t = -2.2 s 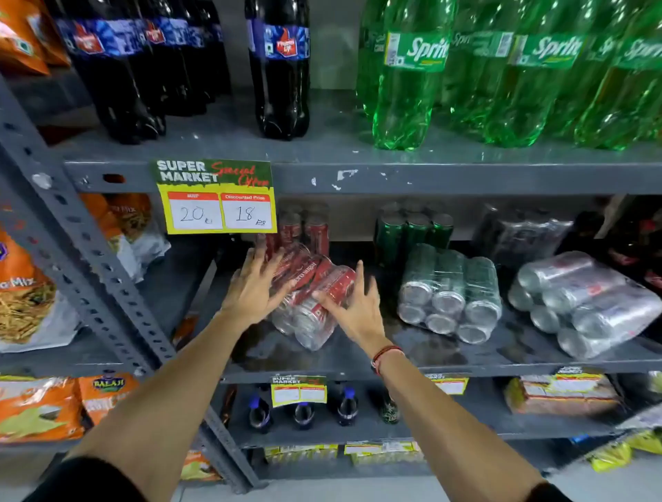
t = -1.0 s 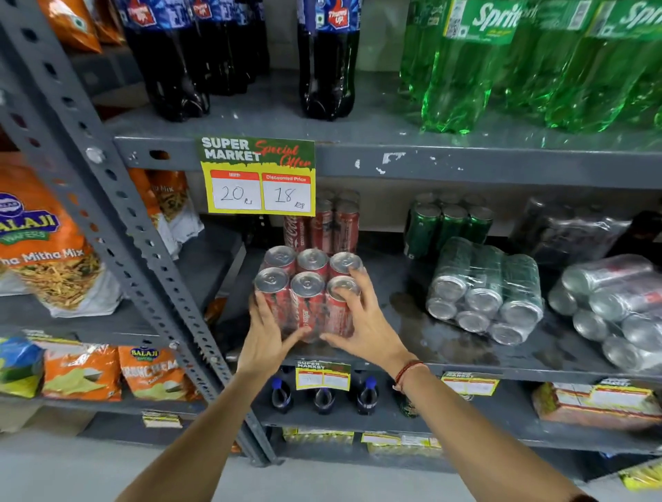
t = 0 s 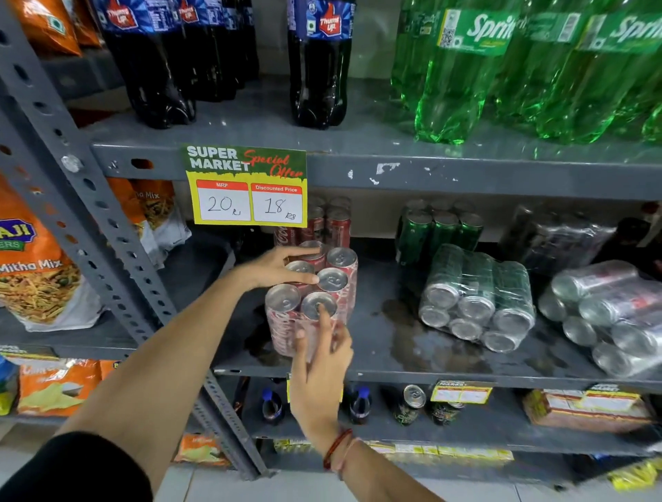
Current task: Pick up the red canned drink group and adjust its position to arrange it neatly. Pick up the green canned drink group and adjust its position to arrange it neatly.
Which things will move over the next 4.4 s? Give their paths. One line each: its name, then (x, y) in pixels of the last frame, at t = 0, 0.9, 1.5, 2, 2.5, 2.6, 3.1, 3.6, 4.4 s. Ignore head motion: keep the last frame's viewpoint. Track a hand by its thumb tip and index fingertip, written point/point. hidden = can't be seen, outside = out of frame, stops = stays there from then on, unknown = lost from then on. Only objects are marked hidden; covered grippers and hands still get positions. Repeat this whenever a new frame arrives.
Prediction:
green can six-pack: (477, 297) (477, 297) (477, 297) (477, 297) (481, 295) (481, 295) (486, 309) (486, 303) (484, 301)
left hand: (322, 282)/(323, 252) (302, 321)/(276, 259) (278, 315)/(279, 251) (460, 303)/(429, 232) (487, 318)/(460, 248) (481, 319)/(459, 249) (473, 367)/(451, 290) (472, 356)/(447, 296) (465, 272)/(465, 249)
right hand: (299, 333)/(318, 302) (308, 273)/(330, 253) (303, 276)/(337, 254) (481, 266)/(520, 247) (486, 295)/(517, 262) (487, 298)/(514, 260) (483, 353)/(542, 287) (489, 348)/(528, 301) (513, 306)/(521, 288)

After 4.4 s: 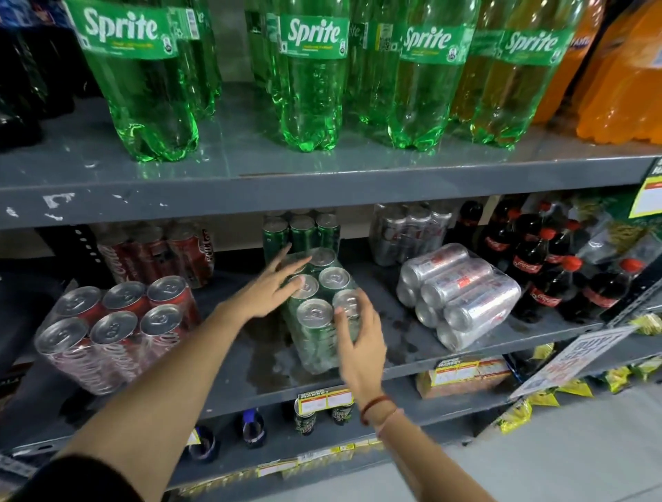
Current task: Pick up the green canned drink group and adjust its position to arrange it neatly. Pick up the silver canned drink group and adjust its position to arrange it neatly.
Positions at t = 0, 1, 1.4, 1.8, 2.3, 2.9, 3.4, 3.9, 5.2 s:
silver Diet Coke can six-pack: (458, 295) (458, 295) (458, 295) (458, 295) (445, 296) (442, 299) (428, 289) (436, 290) (438, 292)
left hand: (307, 279)/(310, 255) (331, 332)/(287, 279) (295, 322)/(295, 265) (327, 315)/(310, 245) (474, 304)/(464, 242) (472, 319)/(448, 251) (464, 344)/(413, 276) (460, 260)/(419, 241) (487, 315)/(435, 269)
right hand: (338, 311)/(354, 289) (312, 286)/(323, 260) (320, 289)/(349, 269) (392, 269)/(422, 249) (471, 281)/(521, 274) (463, 286)/(487, 274) (445, 314)/(466, 285) (475, 272)/(473, 250) (445, 264)/(449, 241)

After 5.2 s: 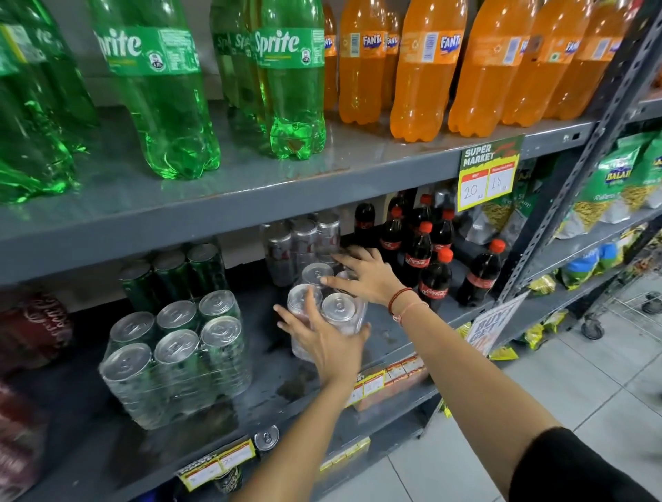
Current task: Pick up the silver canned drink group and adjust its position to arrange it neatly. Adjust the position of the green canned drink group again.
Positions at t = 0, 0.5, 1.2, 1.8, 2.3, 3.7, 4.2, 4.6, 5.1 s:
green can six-pack: (178, 358) (178, 358) (178, 358) (178, 358) (178, 358) (181, 390) (180, 397) stops
silver Diet Coke can six-pack: (329, 308) (324, 295) (339, 316) (342, 321) (350, 317) stops
left hand: (371, 326)/(314, 288) (324, 319)/(298, 263) (342, 346)/(310, 283) (349, 350)/(314, 288) (249, 347)/(212, 274) (161, 441)/(146, 346) (158, 442)/(143, 356) (158, 438)/(141, 354) outside
right hand: (323, 281)/(332, 253) (351, 312)/(344, 252) (374, 329)/(356, 270) (378, 335)/(360, 273) (301, 338)/(306, 252) (214, 412)/(187, 333) (212, 418)/(187, 339) (212, 419)/(187, 336) outside/(5, 360)

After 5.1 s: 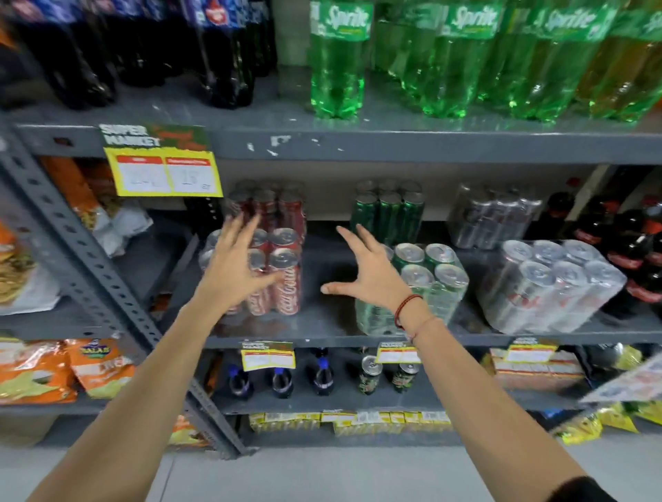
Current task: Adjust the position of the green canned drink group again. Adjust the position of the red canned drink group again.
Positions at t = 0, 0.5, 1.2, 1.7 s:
red Coca-Cola can six-pack: (253, 271) (256, 273) (256, 288) (257, 290)
left hand: (280, 271)/(253, 212) (248, 293)/(230, 235) (248, 310)/(228, 248) (247, 312)/(227, 252)
right hand: (322, 286)/(339, 225) (263, 291)/(278, 234) (263, 308)/(279, 250) (263, 311)/(279, 252)

